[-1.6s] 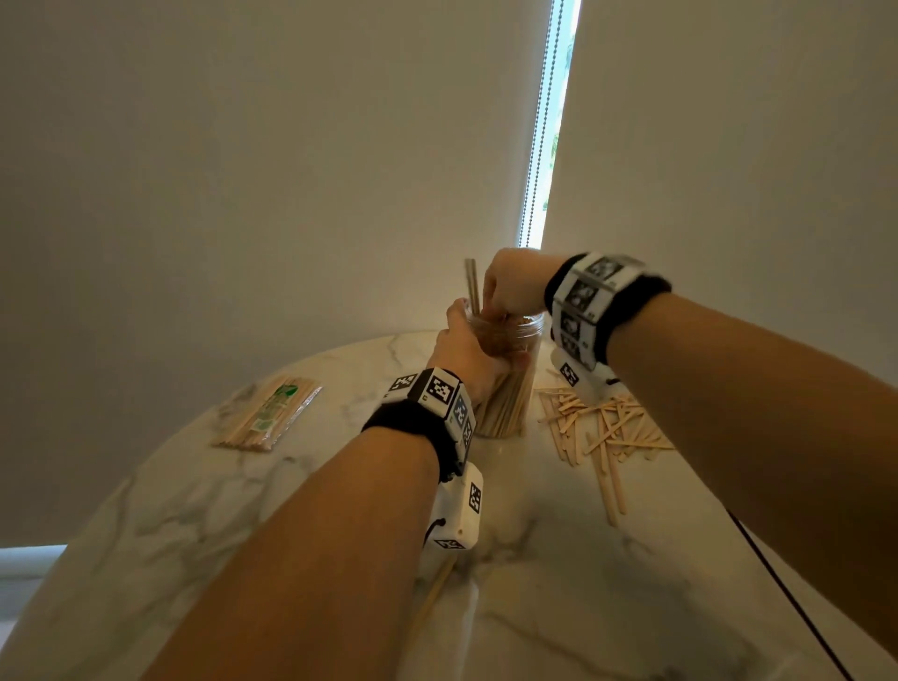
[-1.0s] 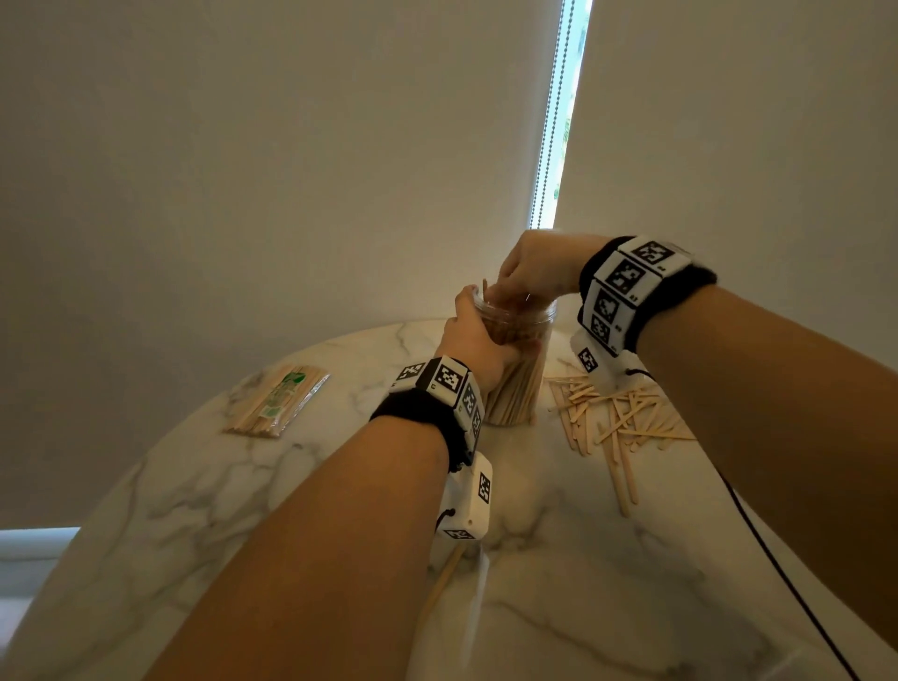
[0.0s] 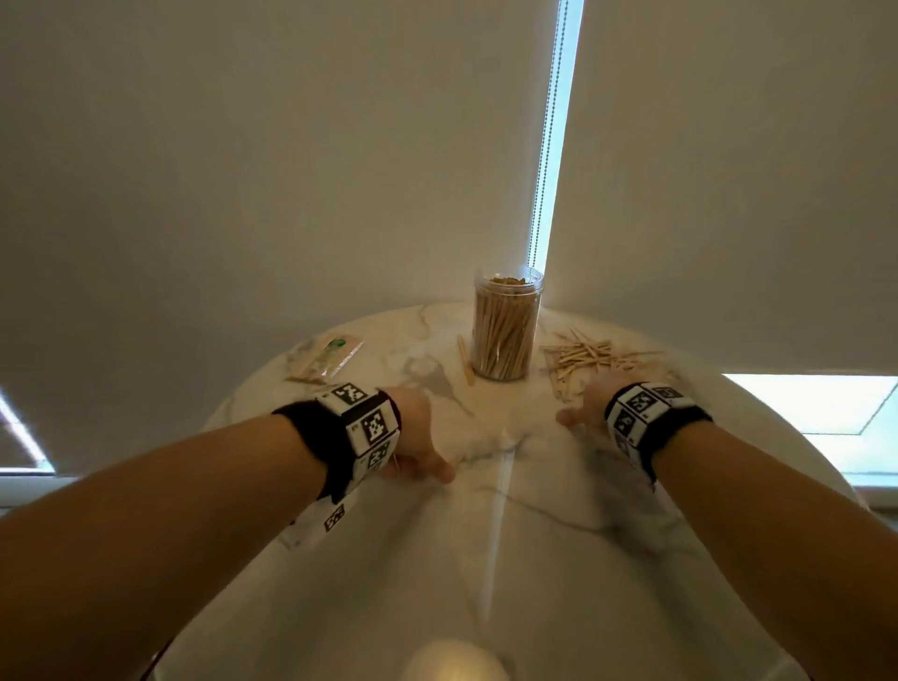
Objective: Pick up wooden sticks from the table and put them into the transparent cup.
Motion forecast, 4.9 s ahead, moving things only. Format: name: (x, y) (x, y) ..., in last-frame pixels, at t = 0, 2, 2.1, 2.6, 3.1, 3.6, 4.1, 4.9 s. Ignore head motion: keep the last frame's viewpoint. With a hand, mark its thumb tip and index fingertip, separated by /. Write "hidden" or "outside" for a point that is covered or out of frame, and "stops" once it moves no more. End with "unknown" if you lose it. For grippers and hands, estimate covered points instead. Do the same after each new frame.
bunch of wooden stir sticks: (586, 358) (556, 387) (559, 397) (537, 494) (542, 464) (499, 368) (426, 344) (456, 316)
thin wooden stick: (464, 359) (463, 333) (462, 342) (455, 400) (457, 383) hidden hidden hidden
left hand: (452, 477)/(413, 469) (451, 368)/(439, 365) (449, 375)/(440, 375) (445, 415)/(434, 417) (458, 406)/(468, 431) (491, 356)/(508, 377) (434, 319)/(443, 327) (470, 311)/(480, 327)
right hand: (558, 415)/(591, 401) (541, 365)/(561, 359) (546, 375)/(561, 368) (511, 444)/(548, 419) (542, 442)/(554, 445) (495, 374)/(491, 391) (445, 403)/(472, 357) (478, 411)/(472, 424)

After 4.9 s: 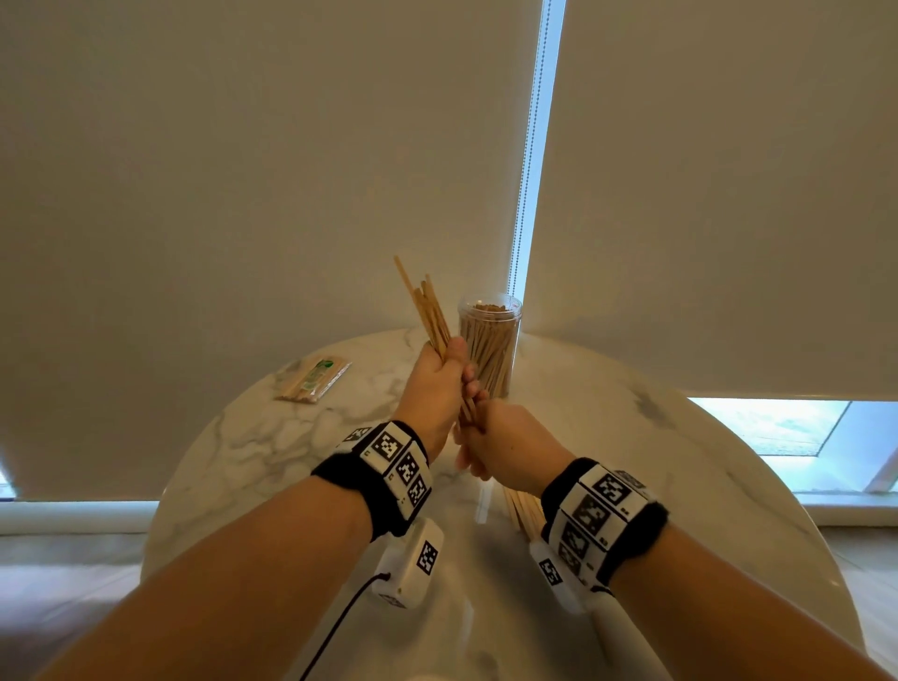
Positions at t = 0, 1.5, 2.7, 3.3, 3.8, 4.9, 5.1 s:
bunch of wooden stir sticks: (443, 341) hidden (486, 367) (475, 350) (536, 330) (491, 311) (493, 317)
left hand: (456, 337)/(465, 351) (510, 440)/(494, 323) (492, 333)/(473, 356) (470, 320)/(455, 343) (459, 286)/(456, 308) (510, 333)/(459, 295) (510, 334)/(458, 295)
right hand: (463, 428)/(457, 441) (476, 391)/(496, 424) (506, 337)/(518, 374) (487, 336)/(503, 365) (571, 306)/(576, 344) (490, 285)/(499, 290) (484, 294)/(492, 297)

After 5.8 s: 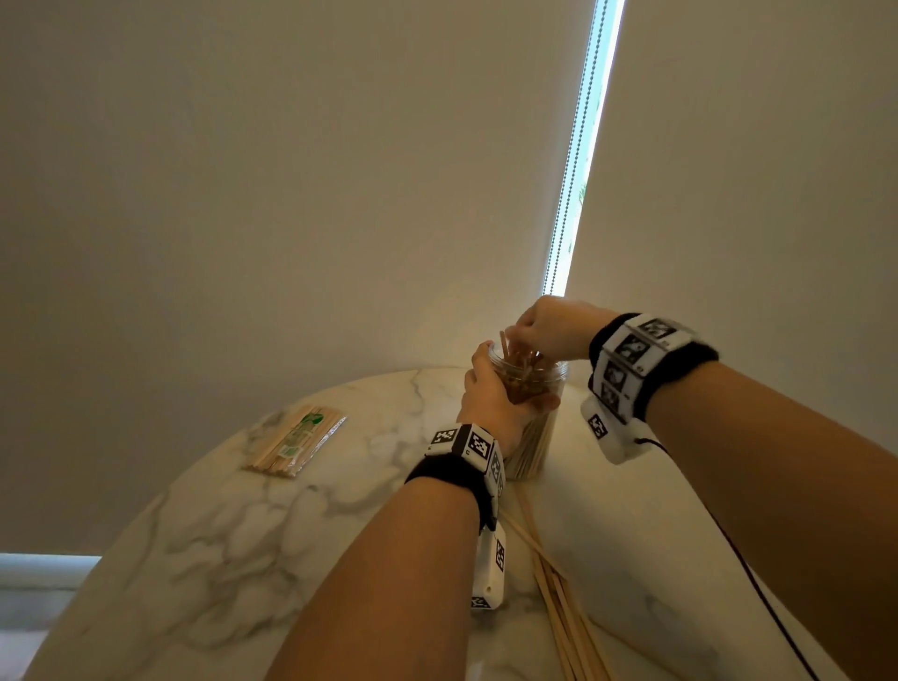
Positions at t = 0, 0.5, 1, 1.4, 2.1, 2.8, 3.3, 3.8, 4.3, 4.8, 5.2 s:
bundle of wooden stir sticks: (564, 618) (564, 618) (564, 618) (564, 618) (564, 618) (545, 611) (544, 580) (555, 463) (459, 417) (501, 416) (538, 416)
left hand: (557, 400)/(486, 342) (556, 398)/(485, 344) (554, 397)/(483, 343) (553, 400)/(485, 344) (558, 417)/(491, 387) (497, 529)/(499, 525) (467, 544)/(460, 539) (527, 398)/(510, 454) (465, 387)/(485, 402) (572, 486)/(559, 475) (596, 424)/(558, 383)
right hand: (517, 341)/(527, 351) (515, 345)/(517, 343) (511, 356)/(504, 361) (503, 350)/(513, 348) (553, 452)/(582, 477) outside/(580, 629) (583, 623)/(586, 612) (555, 467)/(550, 474) (493, 434)/(479, 446) (545, 402)/(559, 441) (575, 401)/(604, 455)

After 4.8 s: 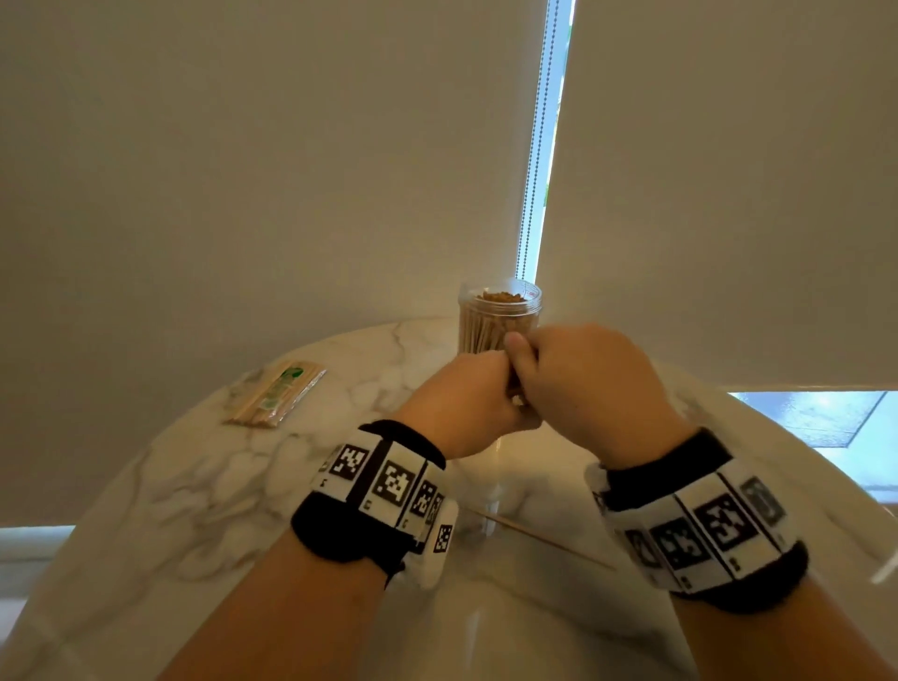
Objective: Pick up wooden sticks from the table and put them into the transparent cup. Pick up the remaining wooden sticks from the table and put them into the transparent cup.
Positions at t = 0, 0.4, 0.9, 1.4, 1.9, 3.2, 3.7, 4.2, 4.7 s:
bundle of wooden stir sticks: (475, 354) (510, 349) (513, 332) (499, 347) (566, 314) (509, 309) (508, 314) hidden hidden
left hand: (543, 409)/(529, 399) (556, 339)/(524, 309) (482, 259)/(509, 306) (499, 289)/(476, 331) (480, 284)/(463, 305) (527, 341)/(458, 287) (528, 340)/(456, 287) (527, 341)/(458, 287) (527, 415)/(493, 406)
right hand: (512, 328)/(530, 368) (542, 326)/(572, 376) (565, 289)/(572, 354) (517, 300)/(534, 361) (627, 277)/(629, 338) (508, 294)/(508, 293) (498, 301)/(493, 299) (507, 283)/(499, 286) (631, 493)/(657, 496)

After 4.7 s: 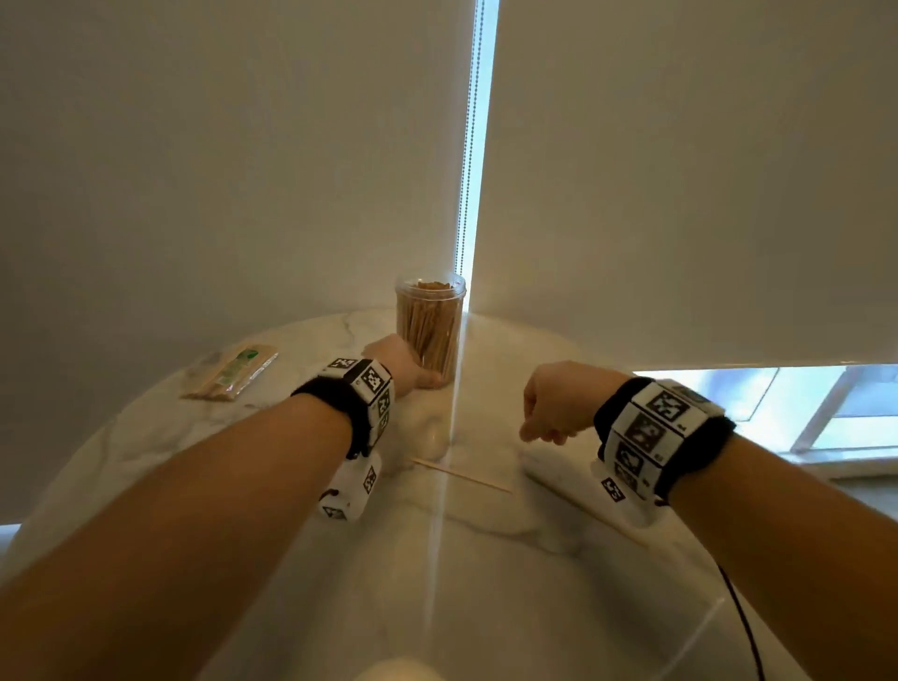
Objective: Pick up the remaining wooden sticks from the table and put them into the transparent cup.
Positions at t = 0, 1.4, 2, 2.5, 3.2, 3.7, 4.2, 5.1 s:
single wooden stick: (462, 476) (449, 331) (441, 286) hidden hidden hidden hidden hidden
single wooden stick: (585, 508) (456, 323) (442, 283) hidden hidden hidden hidden hidden
clear plastic stick packet with green label: (230, 372) (230, 372) (230, 372) (230, 372) (230, 372) (271, 359) (361, 364) (374, 308)
left hand: (447, 381)/(422, 376) (436, 328)/(446, 352) (456, 307)/(396, 270) (445, 314)/(399, 272) (404, 309)/(368, 294) (268, 374)/(251, 376) (360, 316)/(364, 319) (382, 284)/(378, 282)
right hand: (521, 435)/(541, 437) (466, 304)/(466, 302) (440, 258)/(437, 260) (431, 285)/(430, 287) (417, 270)/(424, 280) (387, 390)/(397, 400) (395, 341)/(390, 336) (418, 300)/(418, 302)

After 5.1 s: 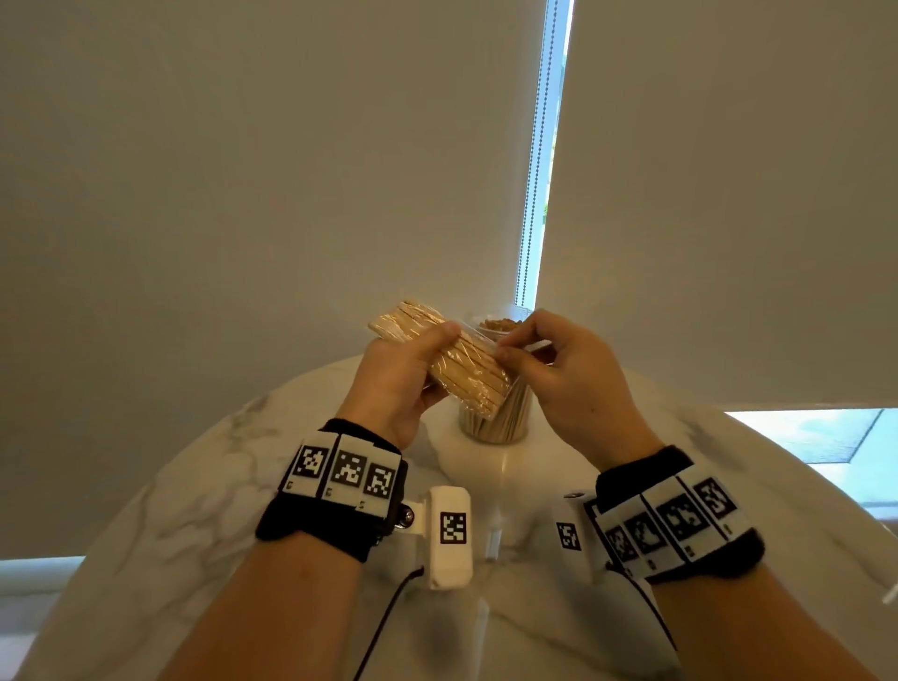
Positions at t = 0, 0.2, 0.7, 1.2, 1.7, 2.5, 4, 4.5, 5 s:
clear plastic stick packet with green label: (446, 357) (447, 347) (430, 321) (418, 328) (484, 321) (436, 293) (425, 474) stops
thick bundle of wooden sticks: hidden hidden hidden hidden (501, 375) (479, 357) (432, 360) (458, 383) (379, 426)
single wooden stick: hidden hidden hidden hidden hidden hidden (445, 499) (445, 499) (422, 485)
left hand: (457, 328)/(450, 325) (471, 318)/(464, 318) (467, 313)/(466, 314) (411, 311)/(411, 305) (494, 277)/(496, 276) (414, 261)/(415, 258) (453, 302)/(454, 339) (471, 393)/(478, 403) (399, 440)/(402, 444)
right hand: (502, 348)/(503, 352) (509, 336)/(510, 342) (470, 354)/(469, 329) (513, 345)/(499, 349) (506, 388)/(471, 371) (495, 361)/(487, 404) (468, 382)/(456, 409) (465, 337)/(444, 340) (447, 477)/(458, 479)

